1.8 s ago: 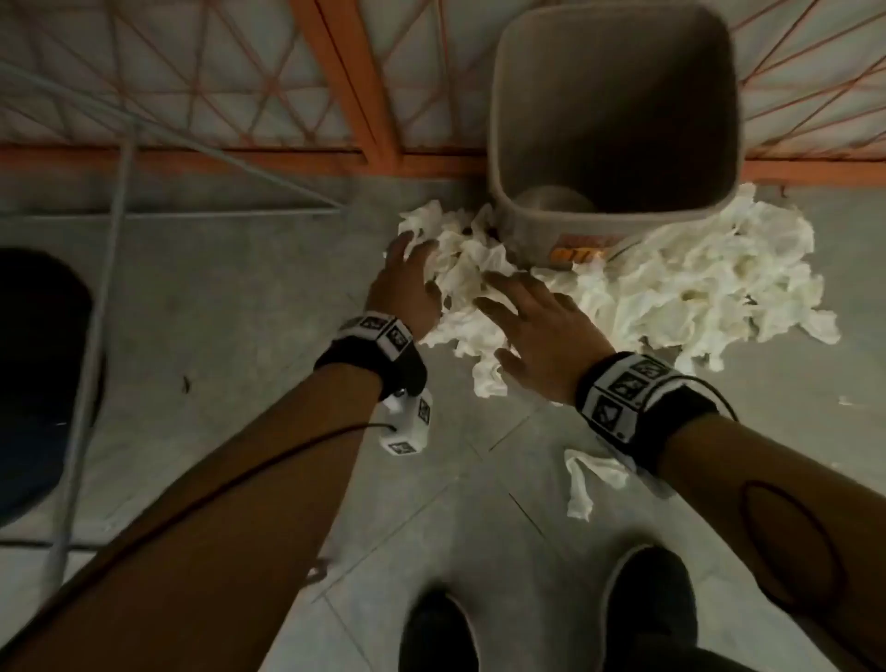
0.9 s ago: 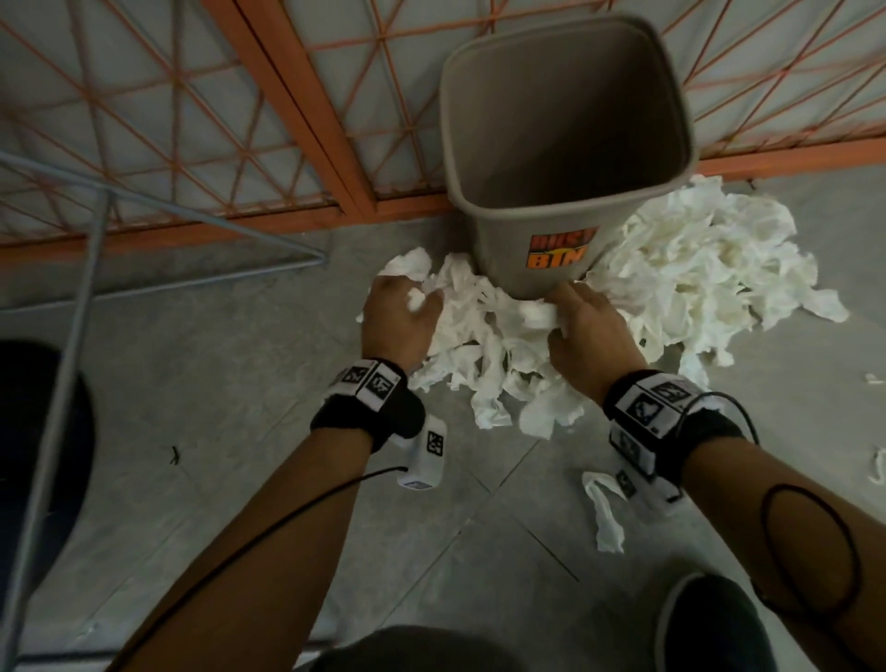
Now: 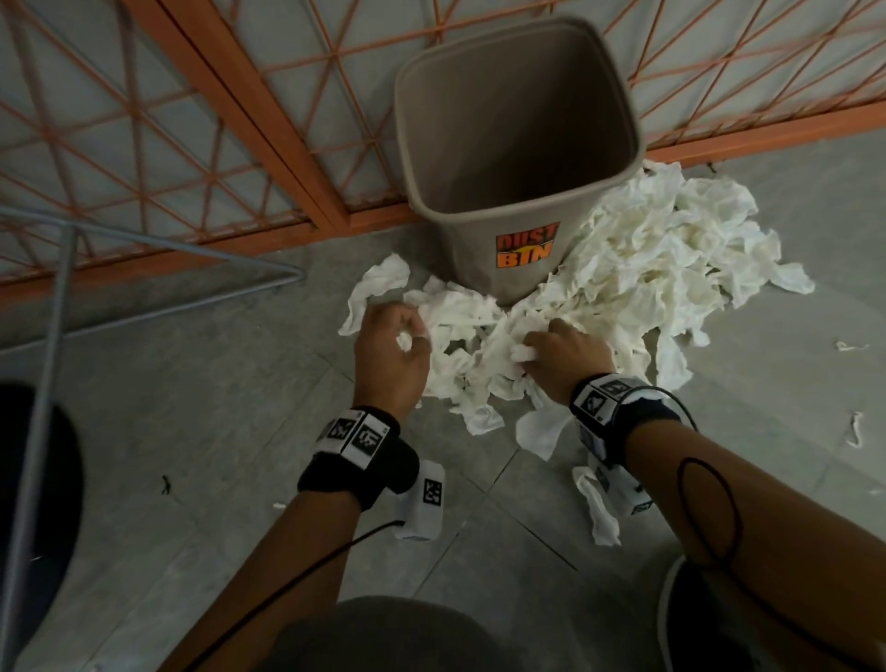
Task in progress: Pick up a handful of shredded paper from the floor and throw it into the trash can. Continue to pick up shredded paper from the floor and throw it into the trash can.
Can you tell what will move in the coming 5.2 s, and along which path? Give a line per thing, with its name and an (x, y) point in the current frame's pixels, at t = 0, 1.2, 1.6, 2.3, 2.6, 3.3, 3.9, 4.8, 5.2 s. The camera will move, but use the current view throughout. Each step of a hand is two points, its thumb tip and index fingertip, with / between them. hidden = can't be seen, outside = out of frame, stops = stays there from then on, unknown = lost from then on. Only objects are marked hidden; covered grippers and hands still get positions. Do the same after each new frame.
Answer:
bunch of white shredded paper: (471, 344) (473, 349) (521, 197) (511, 163) (497, 180) stops
bunch of white shredded paper: hidden hidden hidden hidden (473, 329) (478, 340) (549, 357) (585, 375) (601, 381)
left hand: (416, 341)/(421, 333) (456, 349)/(456, 340) (499, 185)/(508, 130) (453, 78)/(464, 68) (389, 257)/(384, 238) (447, 311)/(420, 302) (482, 333)/(488, 318) (544, 341)/(521, 357) (559, 347)/(560, 338)
right hand: (519, 358)/(524, 342) (531, 405)/(546, 392) (542, 172)/(545, 166) (534, 56)/(526, 36) (636, 138)/(628, 102) (507, 423)/(496, 418) (583, 409)/(609, 373) (642, 409)/(633, 403) (656, 396)/(668, 373)

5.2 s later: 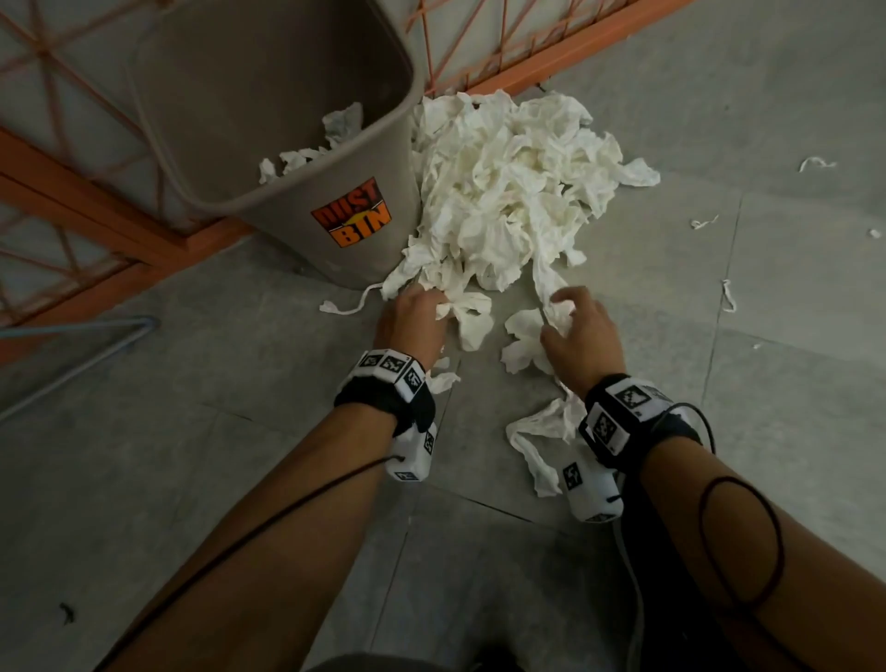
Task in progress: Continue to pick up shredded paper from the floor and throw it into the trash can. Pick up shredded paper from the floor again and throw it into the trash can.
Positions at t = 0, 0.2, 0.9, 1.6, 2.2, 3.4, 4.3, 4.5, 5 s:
bunch of white shredded paper: (491, 330) (481, 329) (536, 397) (535, 431) (429, 314) (319, 143) stops
left hand: (445, 309)/(446, 300) (435, 299)/(425, 308) (421, 336)/(410, 329) (386, 313)/(359, 299) (378, 307)/(353, 331) (431, 175)/(447, 157) (500, 217)/(475, 189) (473, 225)/(464, 200) (501, 204)/(473, 197)
right hand: (548, 326)/(552, 300) (543, 327)/(539, 277) (558, 367)/(554, 355) (526, 435)/(530, 418) (439, 247)/(422, 256) outside (512, 183)/(544, 198) (534, 195)/(531, 173) (525, 219)/(530, 203)

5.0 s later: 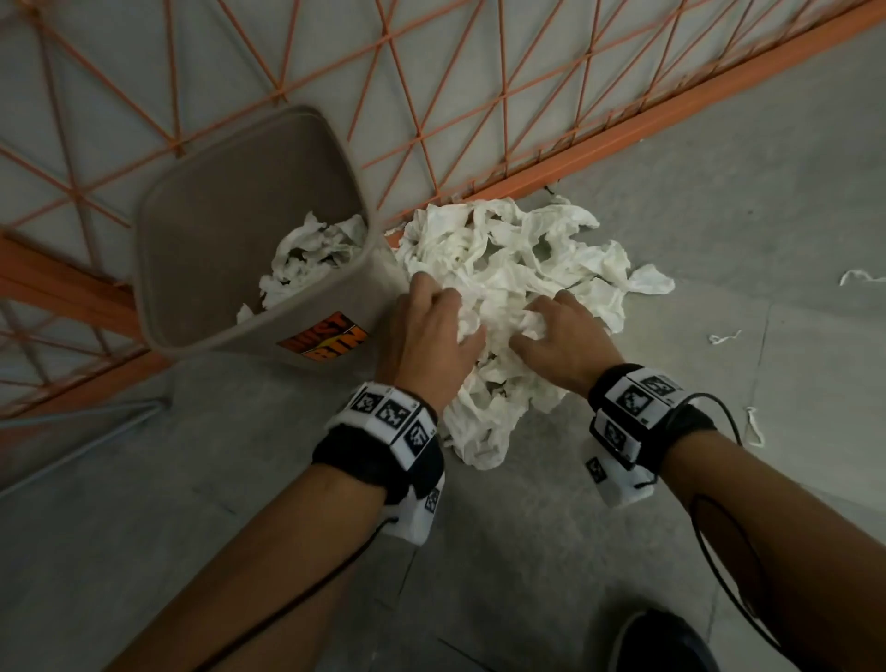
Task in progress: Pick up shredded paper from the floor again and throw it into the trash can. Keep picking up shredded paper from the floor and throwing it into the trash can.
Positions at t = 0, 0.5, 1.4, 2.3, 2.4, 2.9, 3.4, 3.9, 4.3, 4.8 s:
bunch of white shredded paper: (498, 312) (496, 323) (474, 371) (292, 231) (286, 257) stops
bunch of white shredded paper: hidden hidden hidden hidden hidden (489, 255) (489, 255) (489, 255) (504, 276) (503, 267)
left hand: (482, 324)/(454, 316) (480, 335)/(462, 318) (439, 395)/(439, 369) (260, 265)/(248, 214) (229, 256)/(229, 207) (398, 320)/(401, 268) (213, 156)/(230, 141) (500, 299)/(522, 271) (483, 336)/(483, 320) (479, 305)/(480, 253)
right hand: (513, 335)/(524, 313) (534, 356)/(522, 311) (486, 330)/(470, 336) (240, 217)/(229, 174) (222, 189)/(206, 133) (482, 287)/(480, 245) (506, 346)/(512, 315) (528, 319)/(535, 286) (539, 303)/(542, 256) (548, 289)/(540, 242)

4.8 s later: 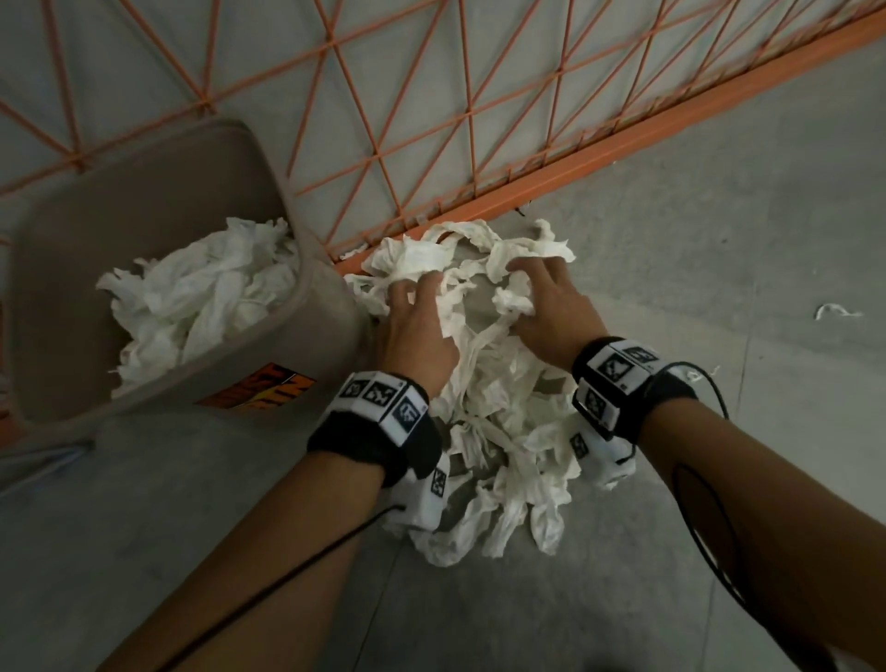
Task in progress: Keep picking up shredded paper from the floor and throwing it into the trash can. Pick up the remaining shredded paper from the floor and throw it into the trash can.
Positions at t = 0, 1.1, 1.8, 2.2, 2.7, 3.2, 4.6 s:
bunch of white shredded paper: (471, 298) (474, 306) (464, 303) (465, 299) (456, 306) (486, 333) (55, 164)
left hand: (444, 341)/(445, 283) (458, 329)/(445, 337) (438, 327)/(405, 279) (459, 336)/(445, 325) (433, 353)/(425, 310) (491, 349)/(472, 338) (99, 212)/(57, 153)
right hand: (520, 321)/(510, 271) (502, 325)/(475, 272) (508, 322)/(503, 306) (498, 289)/(450, 232) (470, 315)/(478, 297) (487, 353)/(486, 329) (5, 177)/(24, 142)

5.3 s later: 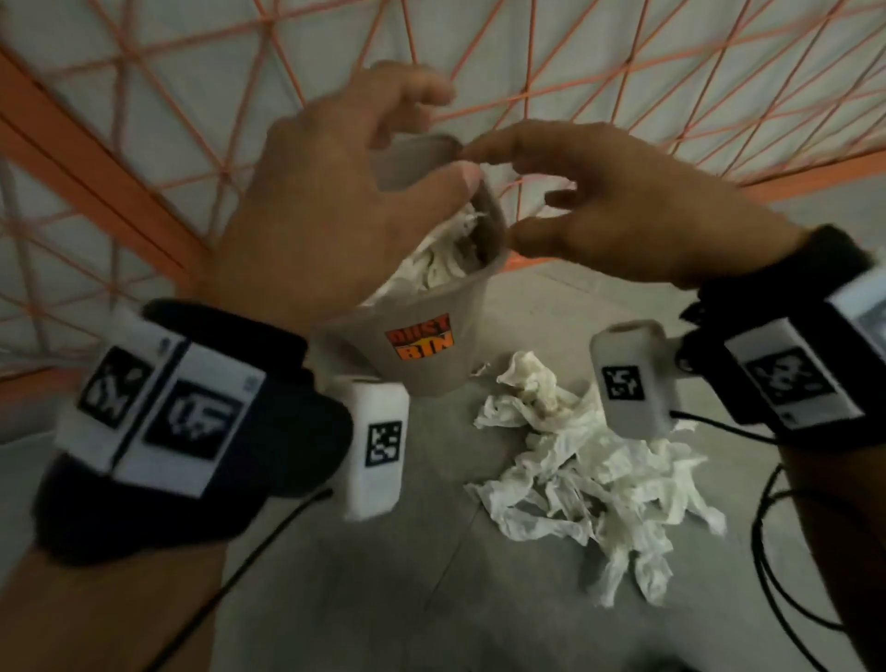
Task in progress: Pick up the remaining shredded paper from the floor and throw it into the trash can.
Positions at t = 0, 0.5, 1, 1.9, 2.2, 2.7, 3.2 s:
bunch of white shredded paper: (595, 478) (566, 453) (573, 423) (575, 472) (592, 450) (597, 486) (580, 478)
left hand: (485, 166)/(460, 87) (530, 421)/(557, 368) (521, 371)/(504, 383) (563, 470)/(576, 420) (612, 446)/(603, 405) (642, 551)/(618, 450) (600, 486)/(602, 436)
right hand: (496, 237)/(459, 156) (579, 462)/(580, 383) (602, 376)/(610, 399) (584, 449)/(572, 438) (598, 418)/(590, 410) (622, 501)/(617, 450) (601, 521)/(598, 476)

